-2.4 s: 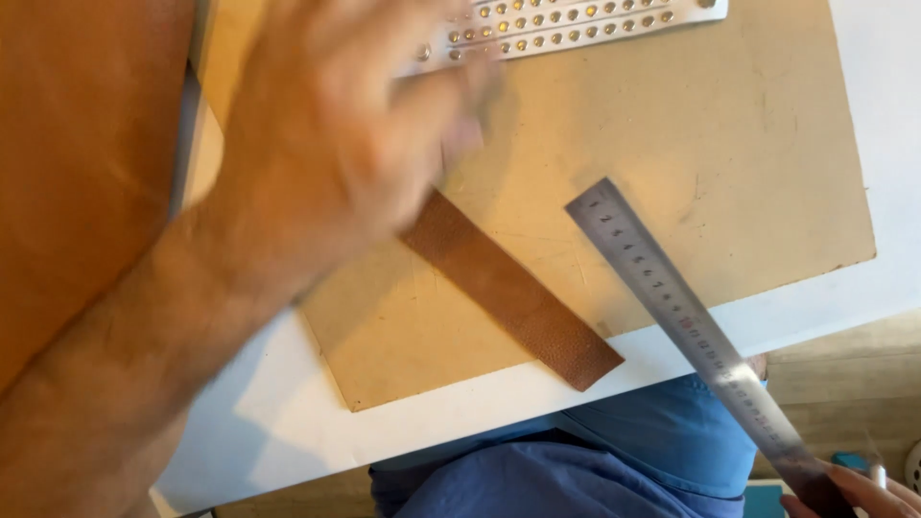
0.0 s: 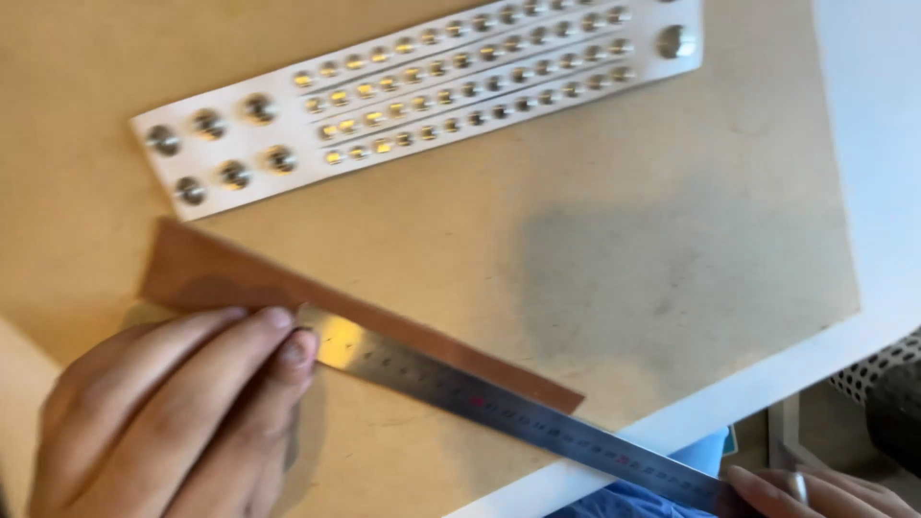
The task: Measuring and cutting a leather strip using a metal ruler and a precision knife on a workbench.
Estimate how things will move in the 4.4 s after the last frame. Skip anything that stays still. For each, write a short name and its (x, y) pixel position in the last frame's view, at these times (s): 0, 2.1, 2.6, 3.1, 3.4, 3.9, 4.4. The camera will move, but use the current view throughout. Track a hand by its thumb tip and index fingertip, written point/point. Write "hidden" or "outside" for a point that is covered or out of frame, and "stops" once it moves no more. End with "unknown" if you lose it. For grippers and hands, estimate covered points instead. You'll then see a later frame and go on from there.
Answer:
metal ruler: (576, 439) (588, 435) (596, 429) (586, 453) (586, 453) (604, 445) (565, 477)
left hand: (296, 358)/(310, 336) (308, 352)/(314, 335) (316, 340)/(321, 335) (304, 382)/(327, 356) (319, 374)/(340, 357) (319, 379)/(340, 352) (319, 409)/(322, 374)

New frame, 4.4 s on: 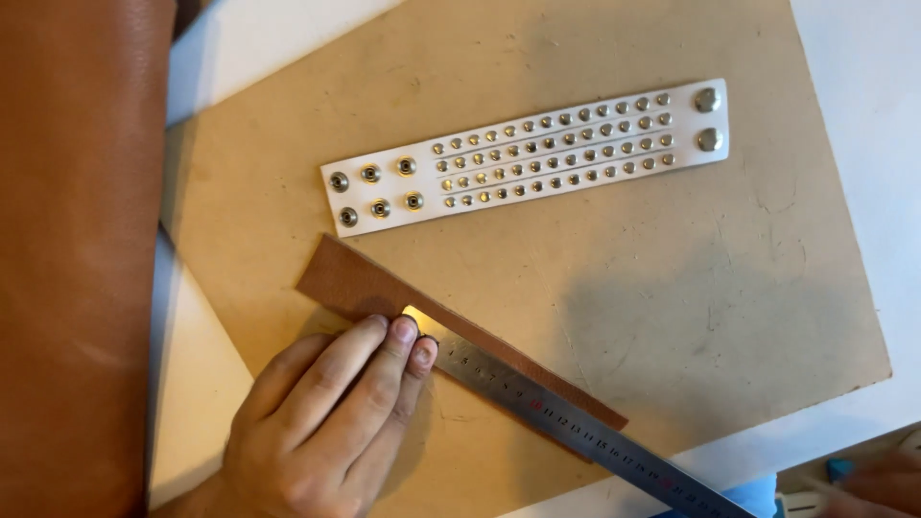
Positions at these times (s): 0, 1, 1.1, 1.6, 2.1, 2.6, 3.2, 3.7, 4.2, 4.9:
metal ruler: (604, 446) (454, 358) (454, 358) (448, 357) (443, 356) (425, 352) (506, 434) (499, 452) (482, 446) (587, 470)
silver precision knife: hidden (502, 337) (478, 333) (481, 340) (480, 347) (444, 353) (551, 353) (567, 400) (578, 412) (778, 359)
left hand: (422, 372)/(425, 349) (407, 360)/(416, 336) (416, 359)/(420, 338) (420, 365)/(424, 341) (416, 370)/(422, 339) (410, 353)/(413, 335) (396, 385)/(411, 344) (388, 380)/(399, 344) (386, 380)/(400, 342) (428, 353)/(409, 355)
right hand: outside/(766, 489) (445, 317)/(455, 328) (438, 331)/(455, 336) (433, 340)/(443, 320) (430, 348)/(438, 323) (428, 362)/(439, 342) (444, 343)/(447, 343) (483, 359)/(488, 352) (500, 358)/(501, 347) (654, 329)/(660, 310)

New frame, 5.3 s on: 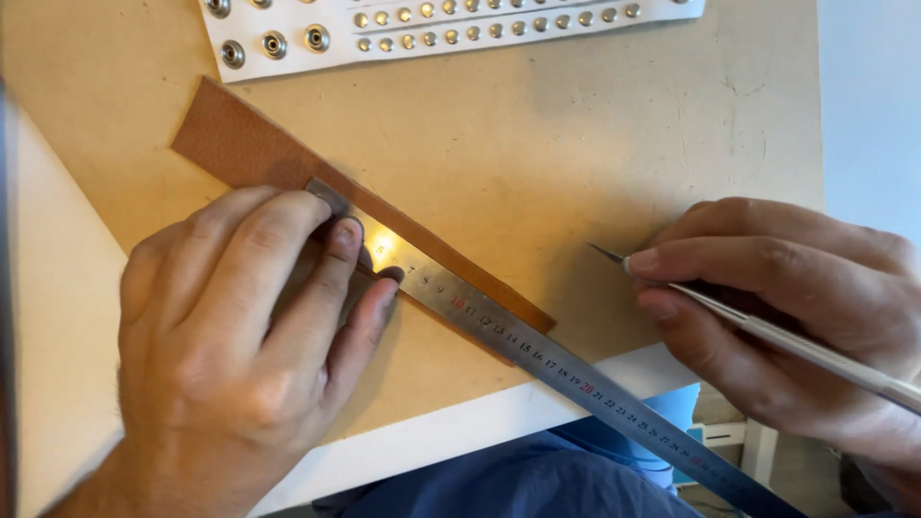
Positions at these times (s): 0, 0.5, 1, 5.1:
metal ruler: (584, 387) (597, 381) (517, 369) (458, 380)
silver precision knife: (777, 338) (769, 357) (521, 267) (509, 275)
left hand: (394, 271)/(345, 237) (498, 316)/(346, 210) (460, 323)/(318, 221) (412, 335)/(295, 230)
right hand: (649, 301)/(642, 259) (657, 311)/(616, 283) (416, 238)/(410, 220) (479, 194)/(470, 192)

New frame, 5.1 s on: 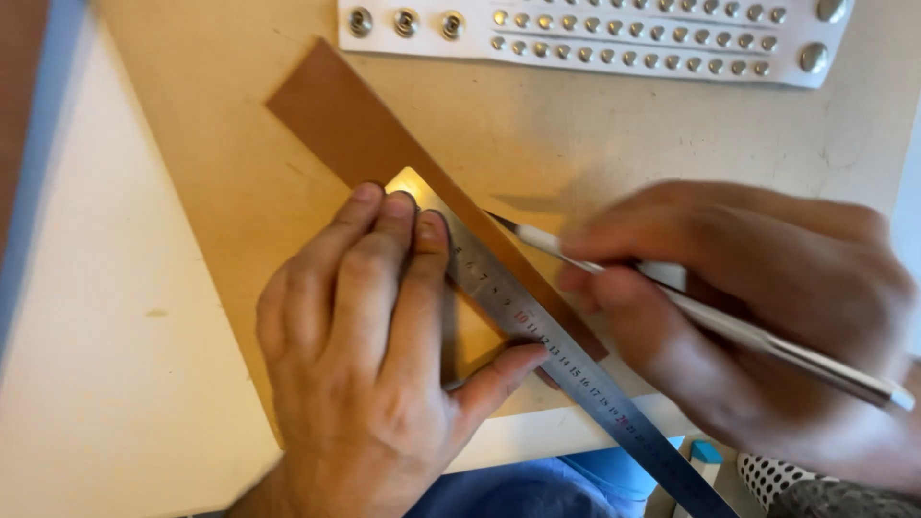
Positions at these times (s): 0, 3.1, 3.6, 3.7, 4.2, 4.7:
metal ruler: (604, 403) (610, 394) (616, 394) (616, 397) (628, 440) (587, 427)
silver precision knife: (705, 314) hidden hidden hidden (666, 283) (600, 257)
left hand: (552, 350)/(434, 223) (556, 334)/(423, 206) (558, 342)/(428, 216) (560, 346)/(428, 218) (560, 368)/(439, 233) (552, 361)/(428, 240)

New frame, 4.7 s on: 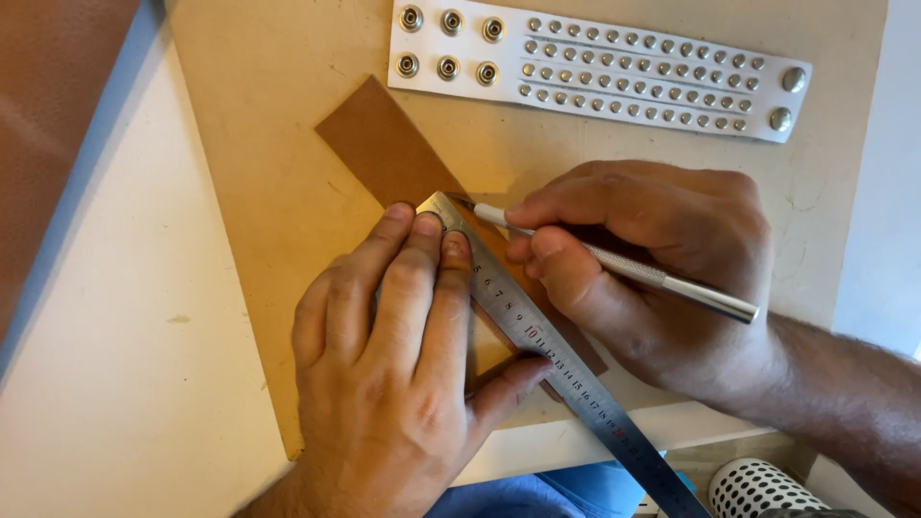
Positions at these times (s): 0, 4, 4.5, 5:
metal ruler: (597, 410) (603, 407) (588, 402) (763, 183)
silver precision knife: (612, 260) (722, 472) (762, 478) (901, 471)
left hand: (566, 353)/(455, 246) (562, 341)/(448, 228) (565, 364)/(451, 266) (447, 338)/(471, 281)
right hand: (544, 225)/(521, 214) (675, 494)/(652, 410) (673, 491)/(702, 466) (820, 392)/(898, 347)

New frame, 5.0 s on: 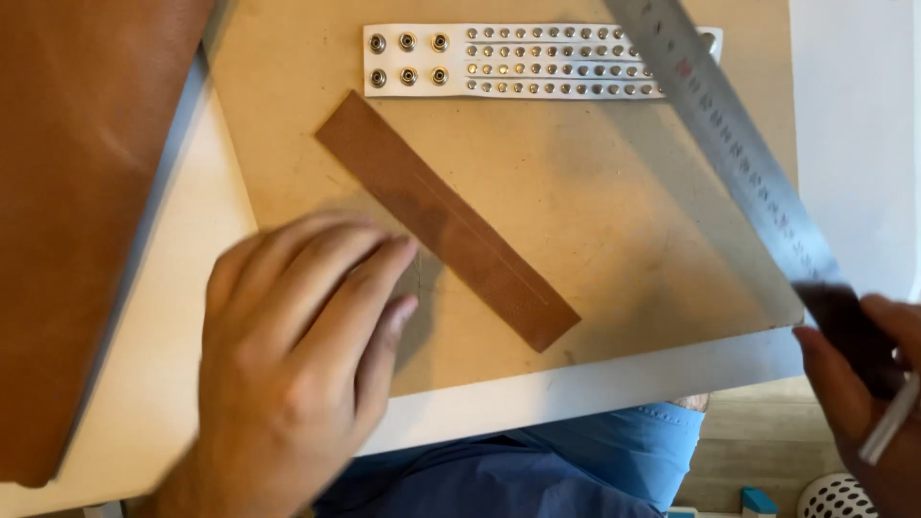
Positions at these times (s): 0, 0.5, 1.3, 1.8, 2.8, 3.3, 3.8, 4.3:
metal ruler: (741, 158) (626, 41) (675, 60) (675, 60) (675, 60) hidden hidden hidden
brown leather strip: (446, 224) (473, 257) (459, 300) (467, 300) (364, 291) (373, 289) (374, 285) (388, 291)
silver precision knife: (892, 417) (830, 131) (484, 370) (492, 361) (458, 279) (449, 285) stops
left hand: (395, 276)/(413, 237) (408, 241)/(438, 191) (427, 287)/(429, 267) (426, 274)/(431, 270) (333, 287)/(319, 274) (334, 266)/(329, 264) (323, 295)/(312, 295) (238, 286)/(228, 284)
right hand: (807, 348)/(878, 297) (711, 152)/(758, 95) (470, 419)/(473, 387) (473, 400)/(477, 375) (381, 313)/(396, 283) (374, 286)/(391, 273) (382, 284)/(393, 268) (379, 289)/(385, 263)

